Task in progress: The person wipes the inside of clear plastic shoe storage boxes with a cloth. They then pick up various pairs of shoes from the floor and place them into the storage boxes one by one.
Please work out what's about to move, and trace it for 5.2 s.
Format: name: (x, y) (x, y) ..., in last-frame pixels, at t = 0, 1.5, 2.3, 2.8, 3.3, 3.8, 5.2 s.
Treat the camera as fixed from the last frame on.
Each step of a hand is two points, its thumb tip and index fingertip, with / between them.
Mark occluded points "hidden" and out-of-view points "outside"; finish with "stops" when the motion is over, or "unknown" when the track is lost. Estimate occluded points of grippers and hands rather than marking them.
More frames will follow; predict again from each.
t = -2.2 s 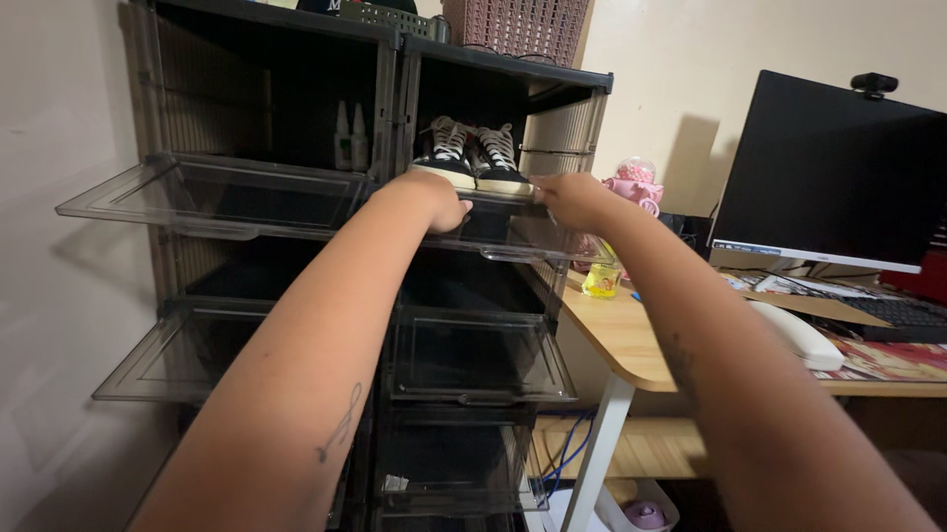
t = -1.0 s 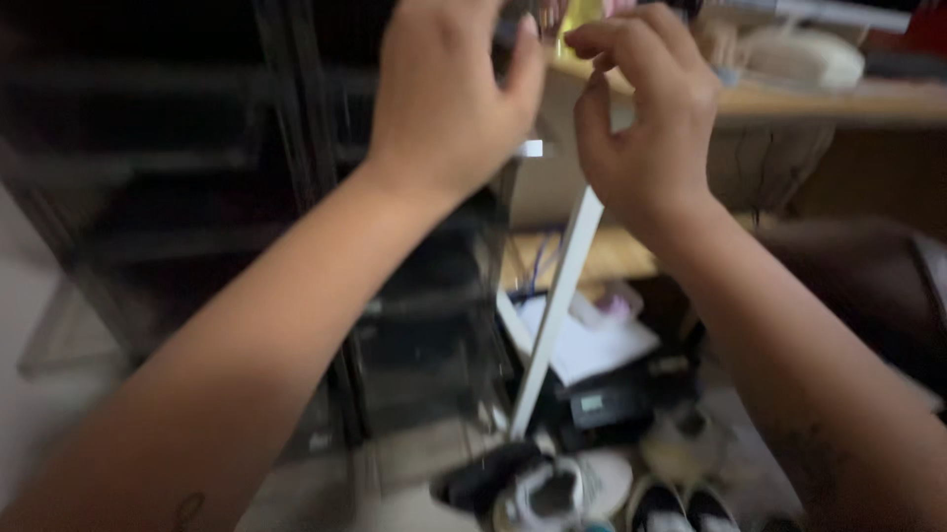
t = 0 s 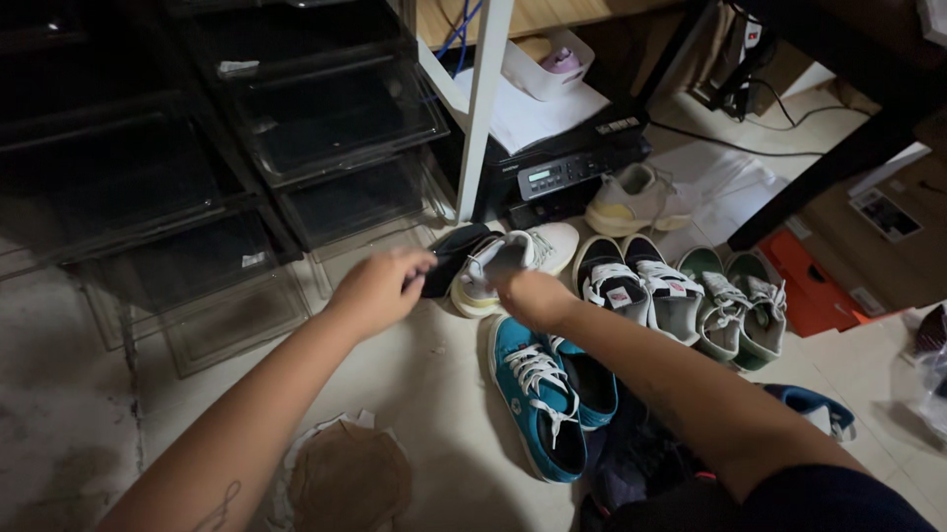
teal sneaker with white laces: (533, 399) (551, 403) (534, 391) (453, 343) (335, 291) (363, 187) hidden
teal sneaker with white laces: (586, 381) (593, 347) (578, 353) (574, 359) stops
left hand: (419, 281)/(431, 262) (560, 434)/(578, 375) (507, 383)/(535, 362) (436, 305)/(452, 277) (324, 235)/(343, 204) (237, 225)/(286, 207) outside
right hand: (509, 302)/(496, 291) (596, 406)/(599, 382) (604, 408)/(595, 385) (533, 293)/(531, 310) (465, 241)/(440, 209) (460, 234)/(503, 137) unknown

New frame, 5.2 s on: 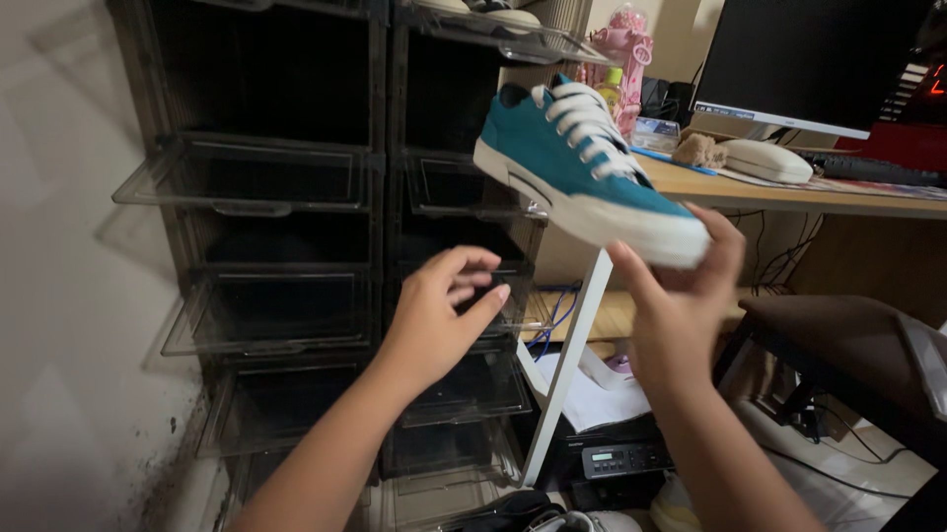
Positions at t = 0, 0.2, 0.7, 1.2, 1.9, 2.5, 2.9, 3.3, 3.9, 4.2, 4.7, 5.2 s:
teal sneaker with white laces: (584, 170) (565, 135) (509, 105) (499, 113) (489, 129) (489, 134) (501, 120) stops
left hand: (501, 292)/(496, 266) (497, 261)/(487, 220) (480, 251)/(472, 198) (478, 247)/(463, 213) (466, 240)/(459, 218) (464, 238)/(461, 216) (460, 230)/(458, 210) (492, 284)/(475, 254) outside outside outside outside
right hand: (615, 253)/(686, 210) (577, 199)/(639, 159) (510, 152)/(558, 112) (499, 150)/(542, 114) (494, 166)/(528, 133) (498, 169)/(527, 152) (492, 168)/(512, 123) (538, 325)/(545, 301) outside outside outside outside

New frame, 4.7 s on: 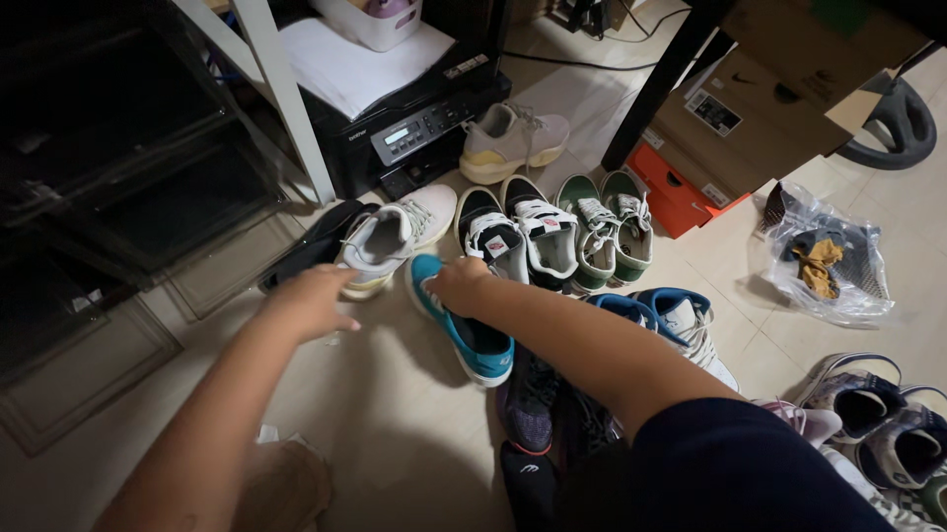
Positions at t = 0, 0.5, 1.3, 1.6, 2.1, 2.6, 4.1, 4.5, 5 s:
teal sneaker with white laces: (462, 321) (356, 360) outside hidden hidden hidden hidden hidden hidden
left hand: (354, 329)/(355, 271) (324, 325)/(332, 264) (87, 211)/(216, 181) outside/(79, 93) outside unknown
right hand: (446, 295)/(435, 293) (379, 328)/(364, 332) (158, 273)/(139, 279) (113, 377)/outside (297, 348)/(181, 233) unknown

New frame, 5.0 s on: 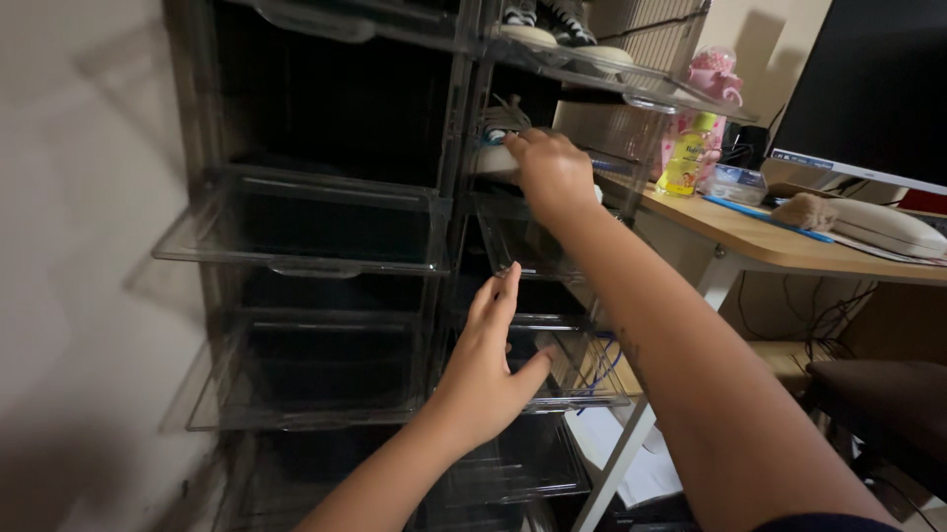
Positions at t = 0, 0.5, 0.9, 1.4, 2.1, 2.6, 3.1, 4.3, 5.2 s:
teal sneaker with white laces: (500, 143) (491, 147) (499, 148) (516, 187) stops
left hand: (551, 355)/(512, 261) (551, 354)/(506, 257) (556, 360)/(513, 262) (560, 377)/(536, 279) outside/(650, 518) outside outside outside outside
right hand: (524, 177)/(507, 136) (498, 186)/(491, 152) (496, 186)/(488, 165) (548, 230)/(546, 196) outside outside outside outside outside

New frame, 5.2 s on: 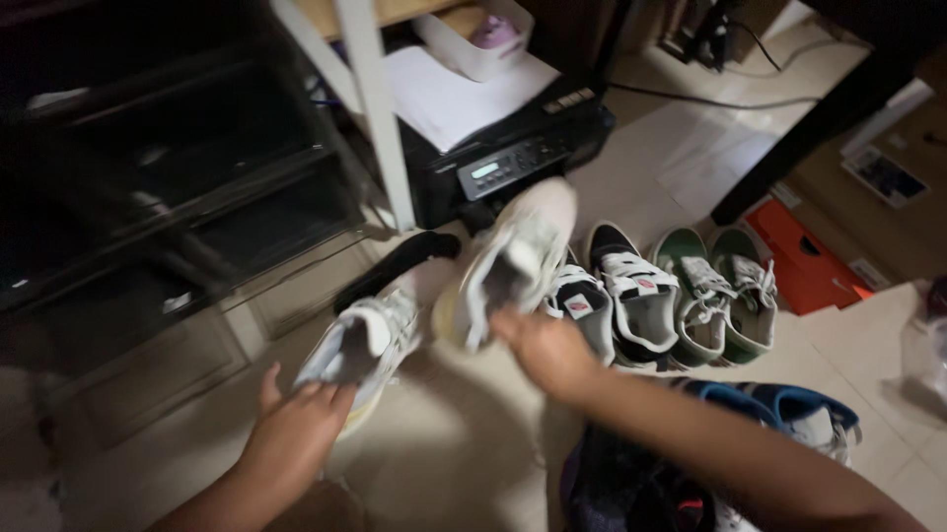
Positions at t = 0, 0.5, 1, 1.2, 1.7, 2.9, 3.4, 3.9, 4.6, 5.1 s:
pale pink sneaker with yellow sole: (360, 352) (336, 374) (328, 379) (300, 378) (277, 248) (141, 12) outside outside outside outside
pale pink sneaker with yellow sole: (506, 266) (390, 401) (370, 430) (391, 436) stops
left hand: (318, 417)/(349, 386) (300, 451)/(306, 435) (277, 460)/(294, 439) (226, 483)/(253, 441) outside outside outside outside outside (9, 204)/outside
right hand: (515, 343)/(502, 329) (404, 460)/(392, 453) (406, 443)/(392, 417) (385, 353)/(385, 299) (385, 105)/(354, 121) (400, 69)/(386, 71) outside outside outside outside

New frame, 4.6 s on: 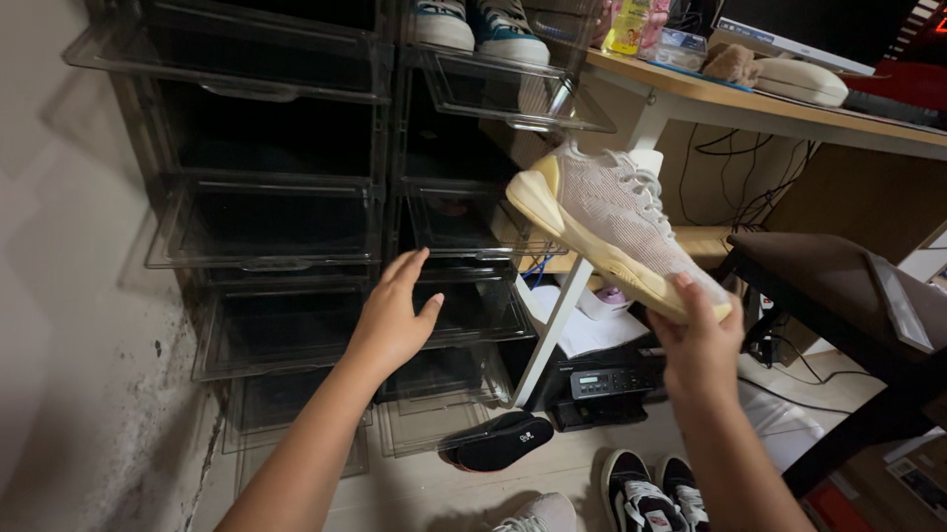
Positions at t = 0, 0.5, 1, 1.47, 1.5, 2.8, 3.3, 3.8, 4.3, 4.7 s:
pale pink sneaker with yellow sole: (614, 229) (632, 241) (630, 241) (622, 236) (621, 236) (493, 140) (485, 139) (474, 128) stops
left hand: (439, 297)/(422, 249) (446, 302)/(419, 245) (413, 311)/(425, 243) (418, 312)/(423, 246) (418, 312)/(422, 247) (409, 313)/(416, 243) (416, 313)/(416, 244) (420, 315)/(420, 249) (421, 316)/(421, 254) (427, 310)/(418, 244)
right hand: (689, 281)/(701, 281) (713, 300)/(726, 290) (716, 301)/(725, 295) (699, 299)/(714, 288) (696, 298)/(712, 287) (511, 177)/(558, 172) (491, 158)/(551, 148) (470, 140)/(531, 123) (468, 160)/(514, 122) (482, 161)/(504, 138)

